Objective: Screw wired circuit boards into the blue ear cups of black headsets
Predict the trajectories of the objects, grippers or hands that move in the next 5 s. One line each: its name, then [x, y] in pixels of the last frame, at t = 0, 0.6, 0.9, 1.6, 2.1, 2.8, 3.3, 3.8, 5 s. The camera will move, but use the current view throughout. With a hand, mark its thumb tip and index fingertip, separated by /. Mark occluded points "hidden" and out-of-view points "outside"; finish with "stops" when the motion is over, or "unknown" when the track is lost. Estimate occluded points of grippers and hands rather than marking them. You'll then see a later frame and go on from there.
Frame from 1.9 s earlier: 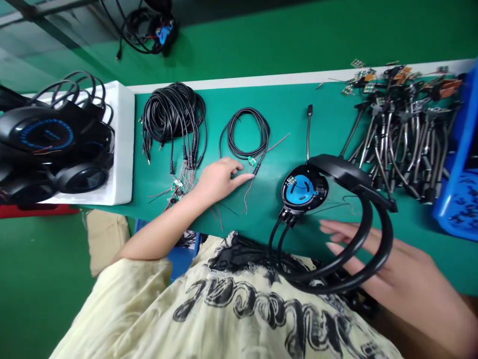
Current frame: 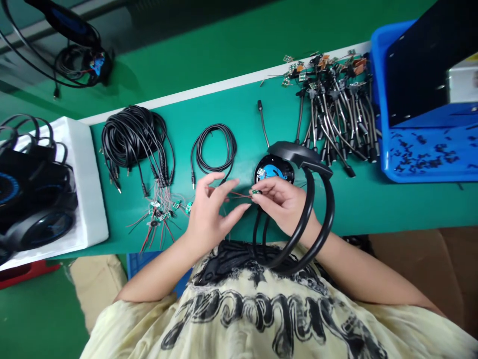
black headset with blue ear cup: [290, 184] [290, 184] [290, 184] [288, 185] [286, 179] [281, 173] [281, 174] [275, 174] hidden
coiled black cable with circuit board: [215, 151] [217, 149] [217, 149] [219, 149] [223, 145] stops
left hand: [241, 203]/[235, 183] [267, 207]/[268, 191] [264, 215]/[266, 202] [260, 203]/[263, 192] [289, 182]/[281, 177] [284, 178]/[284, 169] [282, 179]/[283, 171] [280, 180]/[279, 175] unknown
right hand: [255, 196]/[253, 190] [273, 208]/[266, 198] [268, 205]/[263, 199] [284, 191]/[286, 177] [291, 188]/[288, 171] [290, 185]/[287, 165] [290, 185]/[286, 166] [373, 172]/[385, 126] unknown

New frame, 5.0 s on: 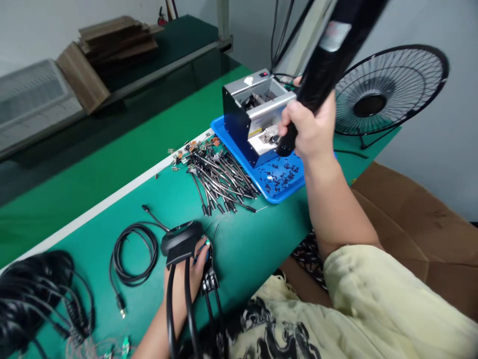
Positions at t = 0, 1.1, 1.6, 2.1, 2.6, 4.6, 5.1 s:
black headset with blue ear cup: hidden [198, 255] [192, 256] [189, 255] [189, 264] [187, 270] [186, 265]
black electric screwdriver: [332, 50] [223, 158] [210, 162] [269, 124] [342, 77] hidden hidden
right hand: [289, 104]/[301, 83] [184, 256]/[180, 200] [179, 253]/[179, 207] unknown

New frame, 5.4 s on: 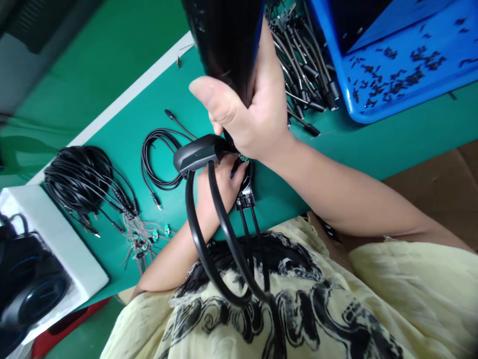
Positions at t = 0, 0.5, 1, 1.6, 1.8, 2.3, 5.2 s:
black headset with blue ear cup: [213, 179] [225, 179] [228, 177] [230, 186] [224, 189] [207, 184] [231, 164]
coiled black cable with circuit board: [162, 160] [162, 160] [162, 160] [163, 164] [162, 169] [152, 176] [156, 175]
left hand: [245, 163]/[237, 157] [244, 167]/[236, 161] [247, 169]/[242, 166] [210, 187]/[212, 175] [211, 196]/[212, 190] [200, 199]/[206, 189] [226, 167]/[215, 131]

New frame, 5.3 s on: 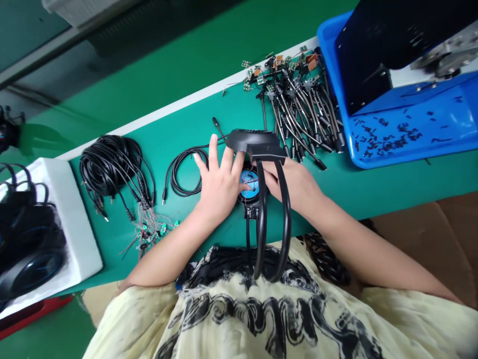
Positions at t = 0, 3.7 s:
black headset with blue ear cup: [258, 175] [108, 56]
left hand: [246, 179]/[247, 151] [121, 258]/[135, 231]

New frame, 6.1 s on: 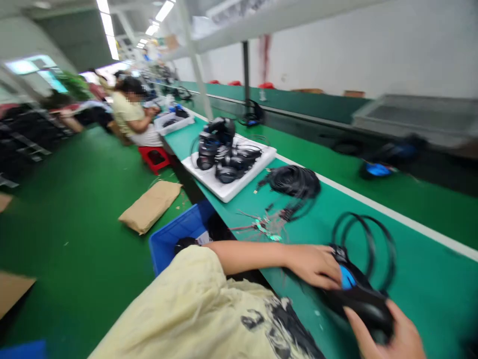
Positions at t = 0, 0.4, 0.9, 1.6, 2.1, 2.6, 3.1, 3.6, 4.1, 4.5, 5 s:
black headset with blue ear cup: [358, 284] [351, 264] [358, 277] [389, 281] [394, 281] [401, 281] [396, 283] [382, 280] [384, 281] [364, 277] [357, 274]
microphone boom with circuit board: hidden hidden outside outside [426, 258] [452, 259] [442, 265] [420, 256] [420, 256] [401, 256] [403, 257]
left hand: [335, 289]/[337, 287] [340, 262]/[351, 265] [356, 292]/[372, 299] [400, 279]/[414, 277] [421, 276]/[414, 286] [445, 283]/[459, 298] [449, 292]/[438, 304] [421, 310]/[422, 304] [403, 303]/[431, 311] [376, 300]/[386, 312] [380, 304]/[386, 312]

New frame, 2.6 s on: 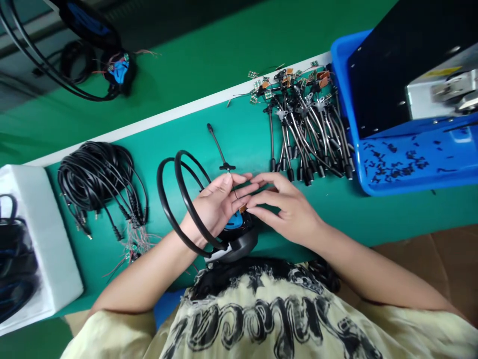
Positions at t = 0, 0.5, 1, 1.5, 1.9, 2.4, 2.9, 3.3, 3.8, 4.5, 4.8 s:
black electric screwdriver: [456, 105] [456, 105] [456, 105] hidden hidden hidden hidden hidden hidden [349, 144] [339, 141]
black headset with blue ear cup: [217, 219] [220, 218] [219, 218] [219, 218] [218, 216] [214, 220] [203, 218] [204, 220] [207, 218] [222, 216] [222, 217]
microphone boom with circuit board: [220, 152] [224, 158] [215, 164] [215, 164] [217, 166] [219, 164] [218, 161] [219, 162] [218, 165] stops
left hand: [234, 176]/[244, 183] [239, 184]/[246, 192] [245, 211]/[244, 202] [238, 217]/[247, 208] [234, 226]/[244, 223] [238, 223]/[245, 219] [233, 221]/[240, 216] [232, 221]/[239, 216] [239, 221]/[242, 217] stops
right hand: [252, 208]/[248, 206] [251, 209]/[247, 205] [248, 210]/[249, 201] [242, 213]/[245, 204] [261, 244]/[252, 214] [265, 244]/[257, 220] unknown

